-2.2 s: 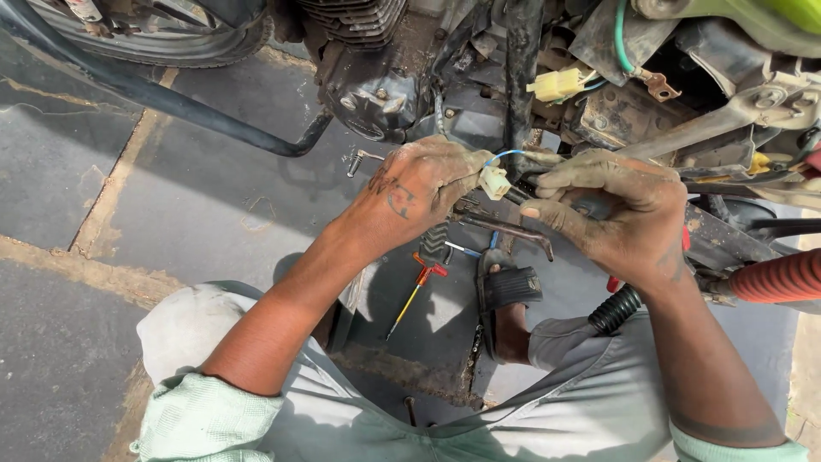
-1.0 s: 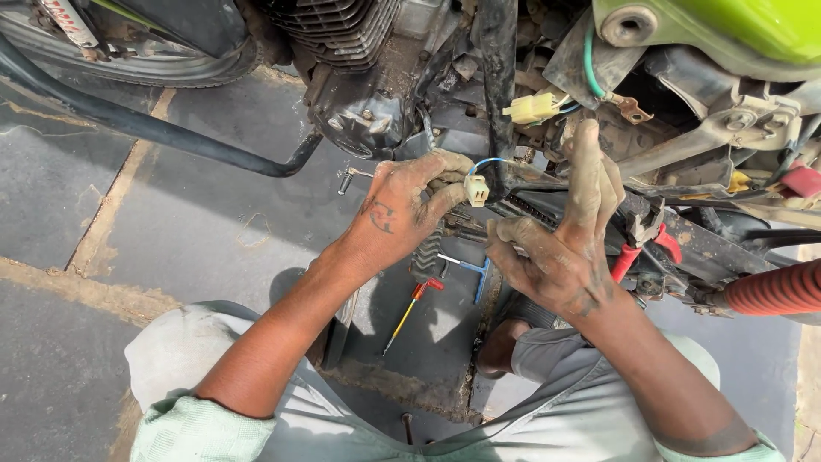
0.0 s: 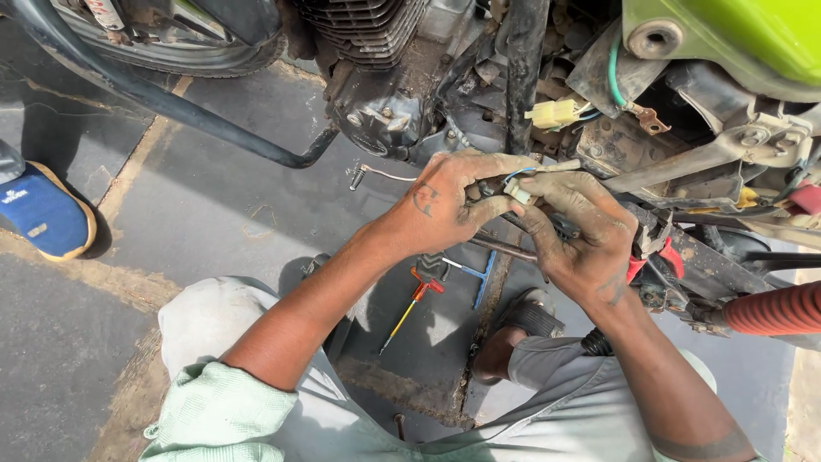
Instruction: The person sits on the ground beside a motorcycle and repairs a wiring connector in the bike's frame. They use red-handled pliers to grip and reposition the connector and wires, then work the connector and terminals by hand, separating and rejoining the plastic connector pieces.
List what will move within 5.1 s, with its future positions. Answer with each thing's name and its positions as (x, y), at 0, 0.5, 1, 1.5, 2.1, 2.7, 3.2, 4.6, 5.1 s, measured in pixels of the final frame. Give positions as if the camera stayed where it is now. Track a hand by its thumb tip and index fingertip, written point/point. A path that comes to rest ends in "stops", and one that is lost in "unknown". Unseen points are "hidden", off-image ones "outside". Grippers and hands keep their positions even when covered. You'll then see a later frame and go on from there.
white plastic connector with blue wire: (517, 191) (501, 181) (492, 136) (526, 173) (533, 167) (500, 50) hidden hidden hidden
yellow plastic connector: (554, 114) (576, 143) (603, 157) (582, 135) (588, 137) (580, 135) (578, 138) (584, 139) (585, 139)
left hand: (511, 194)/(530, 156) (502, 196)/(508, 170) (496, 157)/(498, 122) (508, 178)/(514, 151) (498, 139)/(506, 138) (500, 71)/(494, 34) (512, 53)/(521, 31) (511, 80)/(504, 60) (507, 77)/(500, 64)
right hand: (516, 206)/(532, 179) (587, 145)/(592, 112) (581, 173)/(606, 130) (543, 183)/(572, 135) (531, 184)/(552, 159) (520, 180)/(544, 154) (523, 179)/(546, 153) (559, 144)/(592, 196) (550, 152)/(583, 193)

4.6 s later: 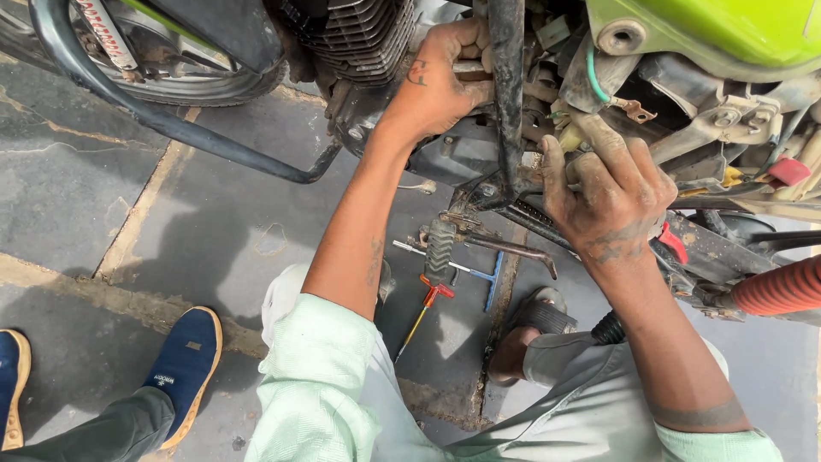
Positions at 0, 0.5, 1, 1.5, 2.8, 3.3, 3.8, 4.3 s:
left hand: (501, 86)/(491, 68) (496, 84)/(488, 72) (495, 100)/(504, 47) (488, 103)/(479, 12) (488, 98)/(483, 6) (546, 123)/(514, 44) (541, 148)/(514, 80) (514, 158)/(526, 79)
right hand: (548, 141)/(584, 187) (541, 150)/(575, 185) (544, 155)/(578, 184) (547, 169)/(578, 182) (530, 176)/(557, 182) (528, 177)/(554, 178) (527, 171)/(555, 175) (553, 134)/(562, 89)

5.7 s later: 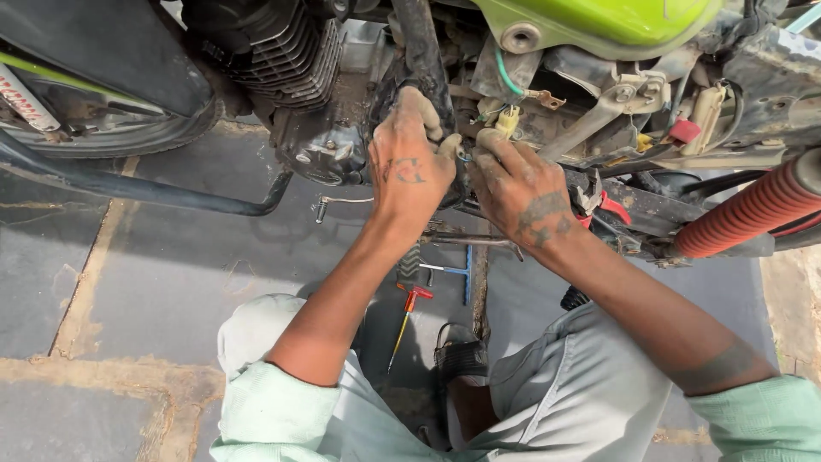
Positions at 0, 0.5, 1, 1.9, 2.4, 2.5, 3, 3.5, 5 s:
white plastic connector with blue wire: hidden (466, 152) (486, 151) (490, 155) (486, 157) (488, 158) (483, 149) stops
thin green wire with terminal: hidden (499, 113) (487, 126) (504, 142) (492, 136) (492, 133) (490, 125) stops
left hand: (454, 138)/(418, 113) (450, 149)/(453, 128) (458, 157)/(466, 134) (466, 157)/(473, 136) (468, 153)/(477, 136) (467, 151)/(480, 128) (451, 151)/(483, 117) (464, 148)/(478, 125) (466, 142)/(473, 128)
right hand: (474, 167)/(480, 152) (460, 169)/(465, 151) (506, 130)/(495, 116) (518, 139)/(512, 125) (510, 136)/(506, 120) (504, 135)/(504, 122) (508, 128)/(500, 114) (509, 136)/(498, 118) (501, 129)/(502, 112)

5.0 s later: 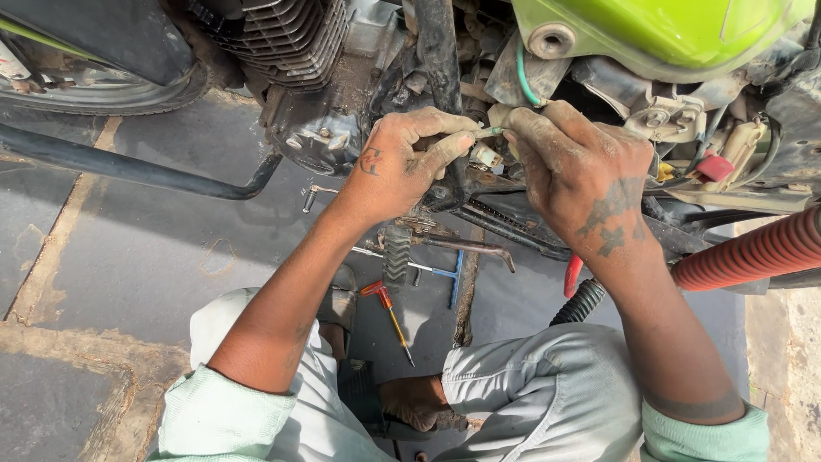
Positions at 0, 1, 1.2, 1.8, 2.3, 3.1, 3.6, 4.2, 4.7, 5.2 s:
white plastic connector with blue wire: (486, 157) (482, 152) (482, 152) (481, 152) (483, 153) (480, 153) (487, 151) (481, 143) (478, 133) (478, 128)
yellow plastic connector: hidden hidden hidden hidden hidden (505, 137) (510, 137) (507, 134) (500, 122) (498, 120)
thin green wire with terminal: (496, 131) (497, 133) (497, 133) (496, 134) (498, 134) (496, 110) stops
left hand: (470, 144)/(480, 129) (472, 144)/(481, 127) (474, 142)/(481, 125) (473, 142)/(483, 124) (474, 142)/(486, 126) (468, 150)/(482, 123) (481, 164)/(479, 138) (478, 156)/(486, 123) (483, 148)/(487, 108) (479, 145)/(483, 113)
right hand: (511, 135)/(514, 117) (517, 142)/(511, 120) (522, 144)/(506, 118) (519, 148)/(501, 119) (519, 147)/(504, 117) (519, 149)/(513, 162) (532, 139)/(509, 122) (521, 143)/(509, 128) (507, 135)/(507, 109) (507, 134)/(506, 111)

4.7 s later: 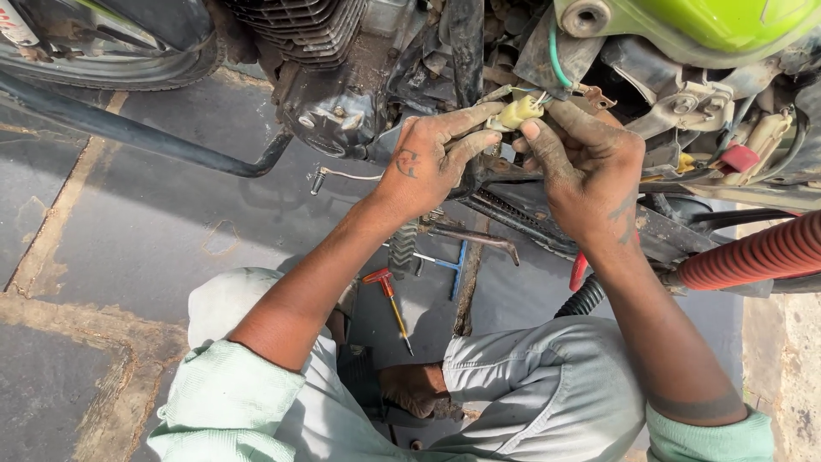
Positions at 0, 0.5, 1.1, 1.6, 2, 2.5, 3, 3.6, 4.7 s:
yellow plastic connector: (520, 113) (517, 111) (513, 111) (514, 112) (517, 107) (520, 114) (505, 116) stops
left hand: (501, 138)/(506, 98) (496, 136)/(501, 104) (497, 135)/(500, 103) (497, 134)/(498, 102) (495, 130)/(501, 99) (490, 144)/(496, 115) (496, 136)/(499, 97) (495, 135)/(496, 94) (487, 147)/(489, 109)
right hand: (526, 126)/(528, 99) (527, 125)/(527, 102) (520, 127)/(522, 122) (526, 122)/(533, 114) (515, 113)/(519, 119) (518, 117)/(535, 131) (514, 118)/(524, 121) (520, 104)/(525, 120) (514, 107)/(529, 131)

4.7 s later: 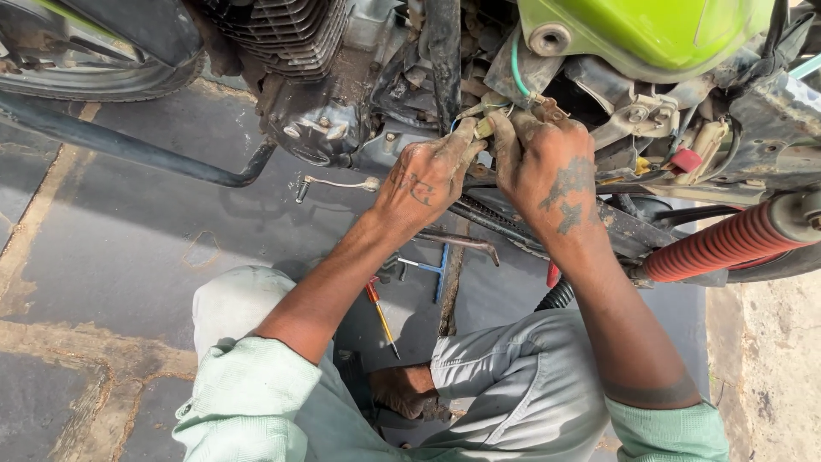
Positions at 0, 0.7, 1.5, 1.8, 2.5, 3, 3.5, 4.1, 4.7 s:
white plastic connector with blue wire: hidden (476, 129) (458, 124) (463, 123) (470, 114) (474, 119) (474, 120) (481, 122) (478, 128)
yellow plastic connector: (485, 126) (492, 120) (477, 114) (483, 116) (487, 109) (490, 113) (490, 112) (498, 115) (493, 122)
left hand: (472, 153)/(473, 118) (469, 146)/(478, 109) (485, 142)/(461, 103) (481, 137)/(482, 100) (473, 128)/(486, 98) (483, 135)/(479, 88) (474, 133)/(474, 91) (482, 137)/(487, 105) (478, 130)/(488, 111)
right hand: (496, 116)/(510, 138) (517, 118)/(508, 130) (504, 142)/(521, 117) (498, 137)/(532, 110) (510, 147)/(511, 130) (524, 137)/(523, 125) (528, 149)/(525, 113) (536, 142)/(540, 119) (483, 144)/(519, 120)

